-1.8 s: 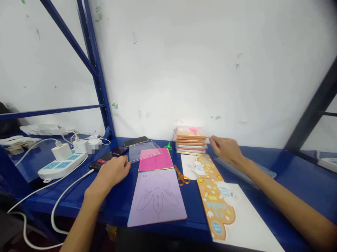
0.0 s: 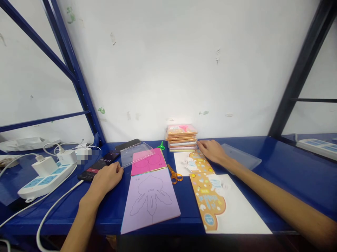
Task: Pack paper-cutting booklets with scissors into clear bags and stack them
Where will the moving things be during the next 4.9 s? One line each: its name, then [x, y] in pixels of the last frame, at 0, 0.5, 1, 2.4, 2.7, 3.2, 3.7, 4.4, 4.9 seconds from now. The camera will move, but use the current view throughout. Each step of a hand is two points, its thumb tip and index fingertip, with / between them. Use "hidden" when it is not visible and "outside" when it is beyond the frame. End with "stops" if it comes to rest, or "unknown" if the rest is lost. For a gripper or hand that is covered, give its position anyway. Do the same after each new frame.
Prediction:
left hand: [121, 168]/[119, 174] [121, 168]/[120, 174] [121, 167]/[119, 174] [121, 167]/[119, 174] [121, 167]/[119, 174] [125, 162]/[124, 166] [208, 227]/[201, 199] [210, 223]/[194, 195] [204, 218]/[194, 204]

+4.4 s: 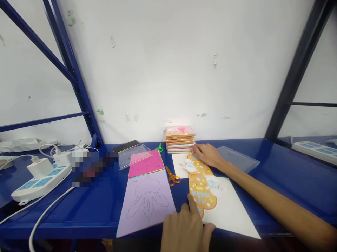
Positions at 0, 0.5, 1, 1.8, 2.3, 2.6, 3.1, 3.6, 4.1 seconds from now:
purple-topped paper stack: [147, 202] [147, 202] [147, 202] [144, 202] [146, 196] [147, 201] [157, 195] [168, 141] [167, 183]
orange rabbit booklet cover: [218, 202] [219, 204] [189, 182] [111, 148] [112, 148] [109, 147] [109, 157] [150, 179] [155, 150]
left hand: [206, 226]/[191, 198] [201, 221]/[191, 207] [176, 196]/[173, 179] [90, 157]/[79, 153] [90, 155]/[85, 153] [89, 151]/[85, 149] [89, 147]/[91, 149] [134, 156]/[145, 153] [138, 157]/[152, 155]
right hand: [195, 147]/[195, 153] [195, 147]/[195, 154] [196, 145]/[196, 151] [145, 238]/[140, 207] [149, 212]/[146, 207] [154, 216]/[143, 211] [178, 179]/[161, 186] [179, 140]/[176, 136] [175, 168]/[168, 167]

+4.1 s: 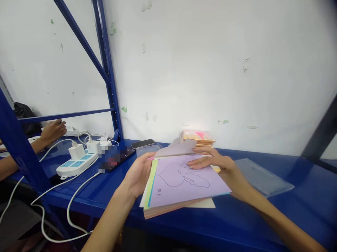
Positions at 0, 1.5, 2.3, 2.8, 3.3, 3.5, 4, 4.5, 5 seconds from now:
purple-topped paper stack: [184, 185] [213, 180] [211, 183] [217, 190] [220, 193] [223, 198] [225, 197] [214, 191] [210, 191]
orange rabbit booklet cover: [174, 150] [199, 178] [194, 178] [203, 186] [204, 186] [205, 192] [207, 191] [199, 183] [178, 163]
left hand: [161, 155]/[173, 154] [205, 181]/[197, 167] [198, 174]/[183, 153] [204, 183]/[200, 168] [205, 183]/[196, 167] [214, 188]/[203, 176] [214, 187]/[207, 182] [203, 173]/[195, 169] [180, 158]/[170, 149]
right hand: [198, 172]/[192, 169] [211, 175]/[208, 166] [208, 175]/[211, 156] [217, 180]/[219, 160] [224, 176]/[231, 155] [223, 181]/[229, 164] [226, 180]/[227, 173] [220, 184]/[211, 176] [223, 186]/[213, 175]

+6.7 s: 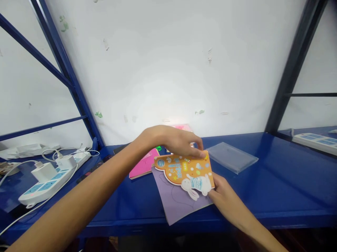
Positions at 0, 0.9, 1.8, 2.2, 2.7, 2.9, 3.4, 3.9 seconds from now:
purple-topped paper stack: [182, 190] [178, 182] [172, 174] [187, 175] [190, 184] [193, 186] [191, 185] [188, 182]
orange rabbit booklet cover: [187, 172] [187, 166] [203, 170] [208, 180] [209, 185] [211, 186] [208, 186] [203, 186]
left hand: [206, 157]/[204, 154] [171, 170]/[170, 162] [164, 168]/[164, 165] [168, 175]/[167, 165] [187, 185]/[179, 172] [192, 187]/[184, 175] [197, 190]/[194, 176] [192, 186]/[189, 177]
right hand: [201, 186]/[188, 175] [212, 178]/[209, 169] [215, 167]/[206, 164] [206, 190]/[201, 180] [195, 193]/[190, 185] [195, 194]/[191, 185] [200, 198]/[193, 183] [230, 140]/[242, 148]

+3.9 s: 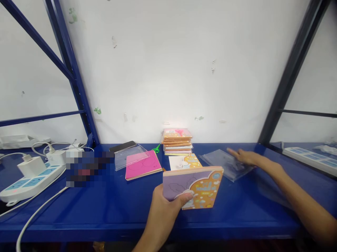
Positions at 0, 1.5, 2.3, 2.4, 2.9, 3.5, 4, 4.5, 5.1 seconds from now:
purple-topped paper stack: [189, 186] [144, 163] [149, 165] [149, 165] [152, 166] [153, 176] [160, 174] [167, 166] [138, 160]
orange rabbit booklet cover: [204, 191] [168, 159] [170, 166] [170, 166] [171, 167] [153, 167] [163, 158] [162, 179] [138, 175]
clear plastic bag: [227, 164] [211, 152] [209, 150] [209, 150] [209, 153] [186, 150] [171, 169] [167, 169] [138, 161]
orange scissors: [164, 169] [164, 169] [164, 169] [164, 169] [164, 169] [164, 169] hidden hidden [172, 177]
left hand: [194, 190]/[190, 181] [155, 157]/[147, 147] [158, 161]/[149, 151] [157, 161]/[149, 152] [157, 161]/[151, 152] [151, 171]/[151, 163] [154, 166]/[116, 142] [159, 164]/[156, 155] [131, 150]/[126, 146]
right hand: [229, 148]/[239, 155] [225, 139]/[220, 145] [227, 137]/[215, 134] [228, 136]/[216, 133] [225, 140]/[214, 137] [202, 155]/[214, 124] [187, 166]/[179, 162] [176, 160]/[170, 155] [168, 184]/[172, 177]

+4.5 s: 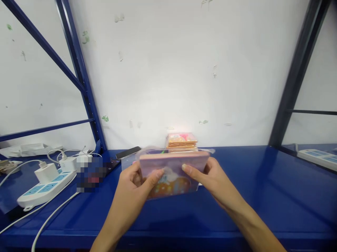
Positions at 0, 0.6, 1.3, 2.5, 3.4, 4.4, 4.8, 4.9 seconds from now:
purple-topped paper stack: [173, 172] [145, 165] [146, 171] [177, 185] [180, 187] [177, 196] [176, 213] [176, 214]
orange rabbit booklet cover: [168, 185] [144, 181] [146, 186] [175, 198] [179, 199] [175, 213] [171, 230] [171, 230]
clear plastic bag: [173, 174] [144, 166] [145, 171] [176, 186] [180, 188] [177, 201] [175, 219] [175, 220]
orange scissors: hidden [178, 182] [179, 187] [212, 169] [185, 176] [185, 204] [179, 221] [180, 221]
left hand: [165, 169]/[162, 160] [137, 155]/[133, 152] [136, 155]/[136, 151] [167, 164]/[166, 162] [174, 169]/[169, 163] [169, 177]/[168, 173] [162, 192]/[159, 193] [162, 192]/[160, 189]
right hand: [181, 165]/[176, 160] [174, 190]/[178, 183] [174, 194]/[179, 187] [211, 161]/[211, 159] [187, 168]/[181, 162] [187, 172]/[182, 165] [190, 182]/[187, 187] [190, 183]/[189, 187]

